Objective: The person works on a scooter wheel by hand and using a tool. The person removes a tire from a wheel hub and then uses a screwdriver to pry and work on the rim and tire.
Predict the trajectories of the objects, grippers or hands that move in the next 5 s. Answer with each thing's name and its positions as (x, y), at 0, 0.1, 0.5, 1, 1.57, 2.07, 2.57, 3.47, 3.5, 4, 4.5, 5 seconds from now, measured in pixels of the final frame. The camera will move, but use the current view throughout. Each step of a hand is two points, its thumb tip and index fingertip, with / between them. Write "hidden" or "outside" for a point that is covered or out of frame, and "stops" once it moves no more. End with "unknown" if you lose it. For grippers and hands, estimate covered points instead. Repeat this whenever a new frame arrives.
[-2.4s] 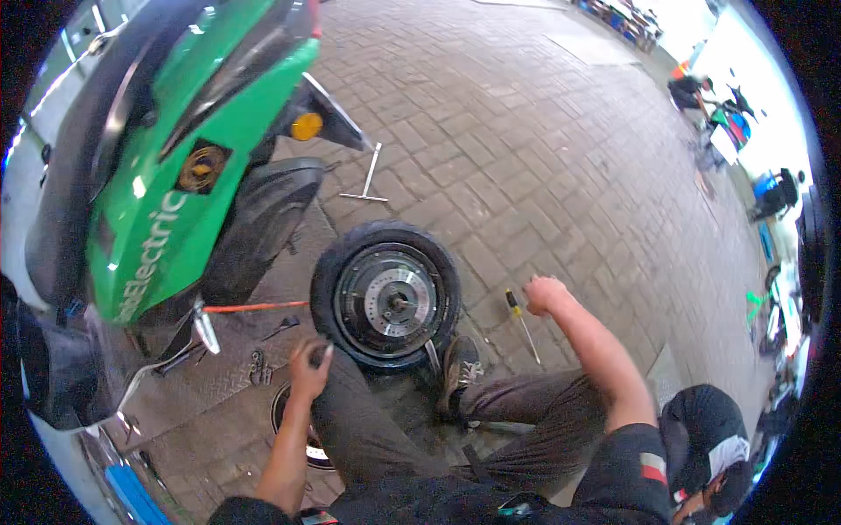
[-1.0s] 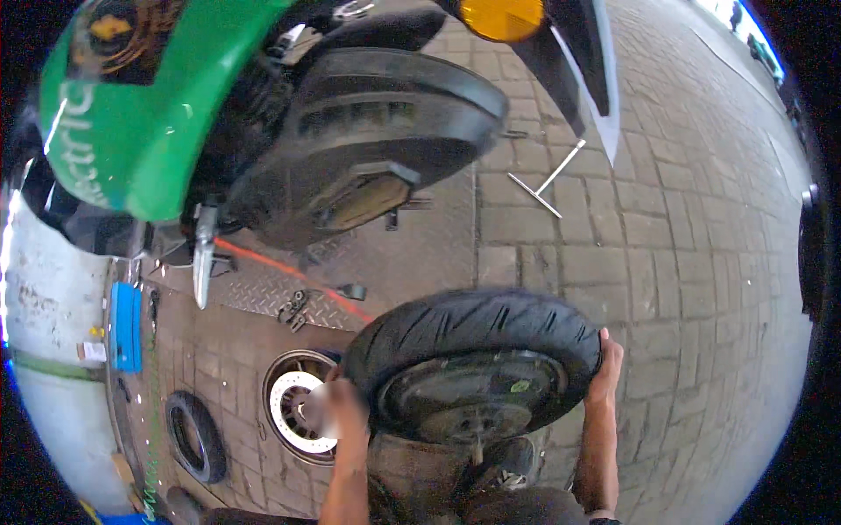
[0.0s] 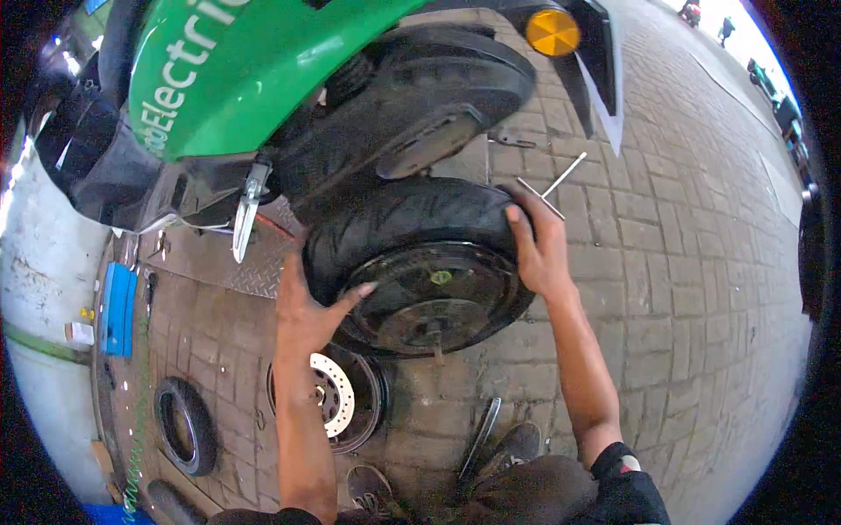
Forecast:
yellow and black screwdriver: hidden hidden hidden hidden hidden (604, 452) (610, 433) (508, 405) (505, 404) (478, 387) (488, 393) (488, 393)
loose black tire: (185, 425) (185, 425) (185, 425) (185, 425) (185, 425) (185, 425) (185, 425) (180, 425) (180, 425) (177, 424) (241, 437) (230, 438)
wheel rim with silver brake disc: (328, 395) (328, 395) (328, 395) (328, 395) (324, 396) (302, 414) (313, 412) (305, 411) stops
left hand: (365, 286)/(307, 232) (364, 281)/(306, 230) (357, 282)/(301, 228) (299, 356)/(275, 301) (284, 386)/(276, 375) (257, 394)/(253, 391) (277, 393)/(272, 392) (221, 441)/(196, 431) (218, 438)/(191, 430) (211, 427)/(187, 425) (206, 461)/(202, 468) (206, 481)/(214, 469)
right hand: (511, 207)/(510, 191) (504, 206)/(507, 188) (509, 207)/(507, 187) (553, 292)/(558, 271) (547, 362)/(547, 351) (607, 437)/(626, 435) (603, 414)/(624, 402) (502, 410)/(480, 385) (502, 412)/(481, 387) (462, 405)/(449, 386) (334, 416)/(320, 401) (236, 397)/(252, 376)

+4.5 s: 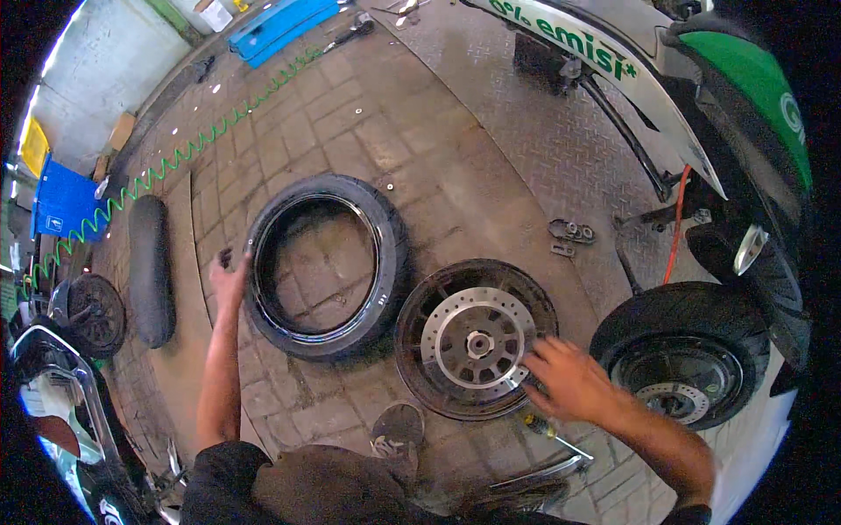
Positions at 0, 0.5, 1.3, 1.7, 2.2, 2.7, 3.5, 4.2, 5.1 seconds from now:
loose black tire: (326, 266) (325, 267) (486, 322) (486, 338) (486, 332) (484, 333) (505, 317) (507, 329) (493, 331)
left hand: (251, 253)/(232, 249) (225, 273)/(248, 266) (344, 349)/(371, 342) (348, 380)/(374, 376) (374, 295)/(377, 293) (405, 284)/(373, 270) (434, 274)/(403, 260) (437, 276)/(409, 257) (448, 267)/(433, 244)
right hand: (529, 391)/(526, 362) (381, 232)/(416, 227) (559, 245)/(574, 230) (546, 252)/(562, 231) (555, 278)/(576, 266) (567, 294)/(582, 289) (546, 361)/(586, 323) (571, 369)/(582, 377) (524, 417)/(542, 428)

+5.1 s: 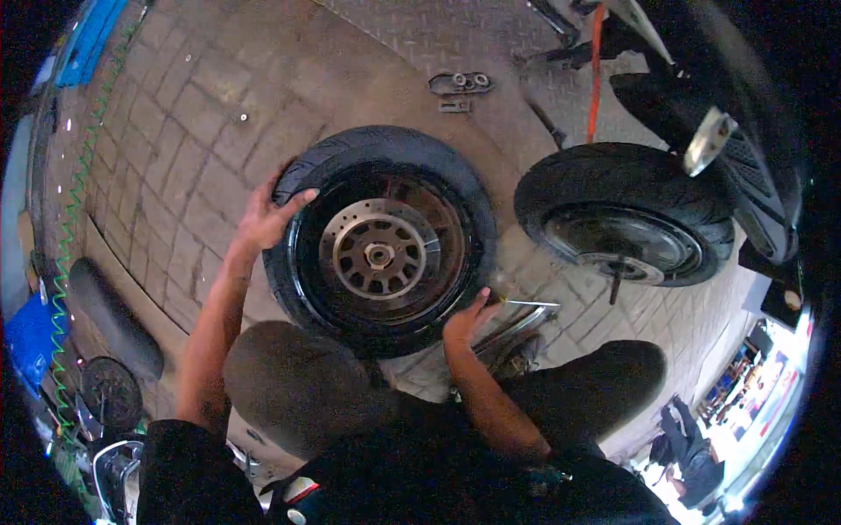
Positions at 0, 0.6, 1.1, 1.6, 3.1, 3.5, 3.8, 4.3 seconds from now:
yellow and black screwdriver: (518, 301) (518, 301) (518, 301) (518, 301) (510, 326) (593, 424) hidden hidden
left hand: (311, 192)/(294, 165) (281, 210)/(258, 196) (277, 257)/(252, 248) (276, 251)/(257, 241) (282, 248)/(255, 242) (288, 242)/(273, 235) (317, 212)/(304, 195) (292, 233)/(283, 214)
right hand: (466, 291)/(492, 293) (488, 239)/(499, 239) (495, 239)/(506, 239) (486, 235)/(493, 231) (552, 335)/(525, 312) (588, 507)/(601, 492) outside unknown

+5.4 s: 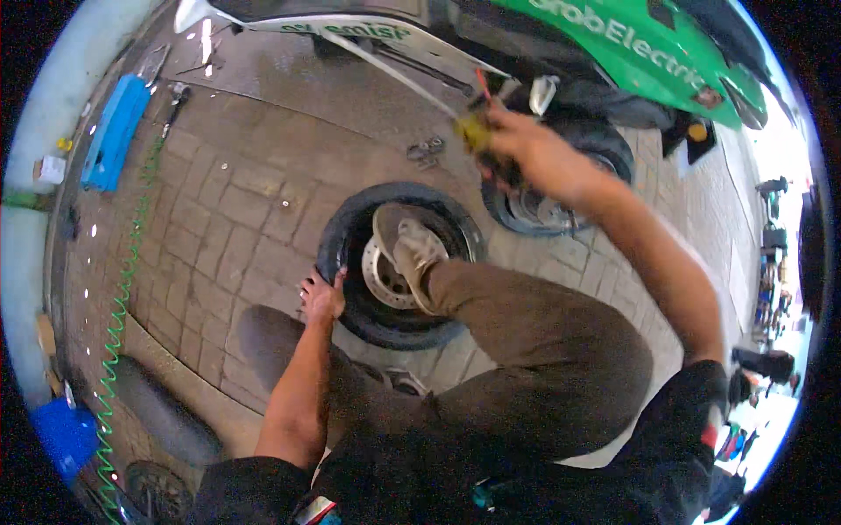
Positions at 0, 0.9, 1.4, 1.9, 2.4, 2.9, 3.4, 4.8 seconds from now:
yellow and black screwdriver: (453, 115) (436, 148) (432, 158) (414, 202) (401, 223) (395, 230) (395, 238) (401, 238)
loose black tire: (401, 265) (394, 250) (389, 240) (392, 236) (392, 236) (397, 250) stops
left hand: (345, 275)/(311, 269) (239, 201)/(250, 187) (273, 214)/(298, 203) (274, 243)/(292, 217) (302, 236)/(297, 233) (323, 268)/(331, 279) (319, 272)/(329, 279) (319, 275)/(331, 280)
right hand: (487, 143)/(476, 148) (424, 174)/(420, 183) (437, 169)/(429, 174) (433, 211)/(430, 195) (423, 221)/(427, 211) (417, 232)/(415, 221) (411, 237)/(409, 226) (428, 237)/(409, 218)

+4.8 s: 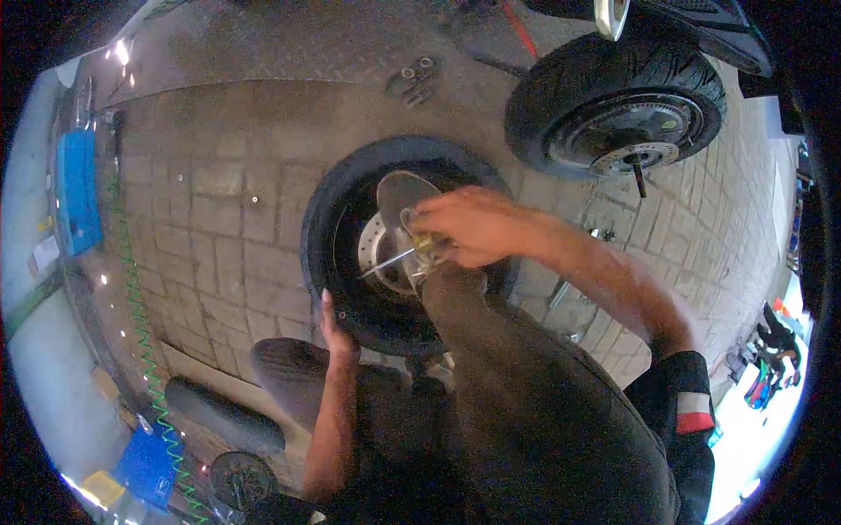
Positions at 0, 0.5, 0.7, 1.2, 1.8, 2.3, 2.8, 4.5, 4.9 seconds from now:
yellow and black screwdriver: (410, 251) (394, 263) (396, 270) (372, 288) (337, 362) (305, 387) (274, 294) (293, 314) (355, 379)
loose black tire: (409, 245) (409, 248) (410, 250) (409, 252) (406, 245) (420, 234) (435, 245) (423, 239) (413, 232)
left hand: (321, 296)/(340, 284) (323, 297)/(338, 285) (322, 301)/(339, 293) (327, 303)/(335, 312) (334, 305)/(340, 313) (365, 300)/(353, 310) (352, 301)/(359, 307) (356, 304)/(362, 306) (363, 298)/(351, 302)
right hand: (447, 253)/(416, 226) (416, 268)/(400, 246) (421, 282)/(400, 255) (400, 318)/(391, 298) (357, 384)/(341, 371) (303, 393)/(296, 378) (268, 296)/(270, 286) (285, 330)/(286, 319) (361, 392)/(359, 381)

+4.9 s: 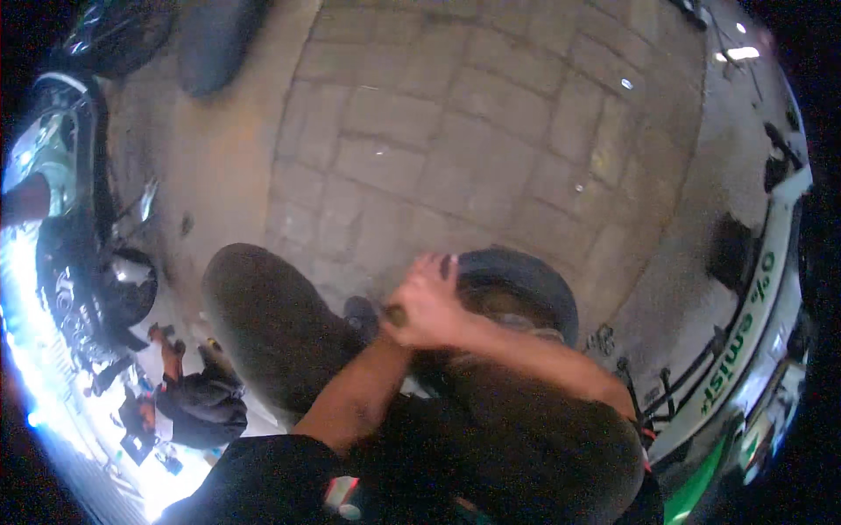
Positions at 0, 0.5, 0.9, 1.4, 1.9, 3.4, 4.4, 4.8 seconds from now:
yellow and black screwdriver: (397, 315) (418, 334) (441, 292) (487, 291) (502, 265) (769, 393) (516, 381) (501, 366)
loose black tire: (497, 315) (500, 310) (497, 322) (487, 324) (482, 329) (486, 315) (481, 333) (466, 322)
left hand: (451, 276)/(442, 255) (451, 279)/(448, 254) (455, 265)/(444, 245) (456, 252)/(450, 235) (446, 256)/(437, 246) (486, 260)/(471, 265) (470, 243)/(445, 231) (384, 270)/(399, 272)
right hand: (387, 329)/(390, 312) (408, 339)/(408, 322) (408, 293)/(426, 272) (458, 287)/(470, 277) (493, 247)/(496, 243) (708, 283)/(693, 263) (528, 400)/(541, 374) (509, 382)/(520, 360)

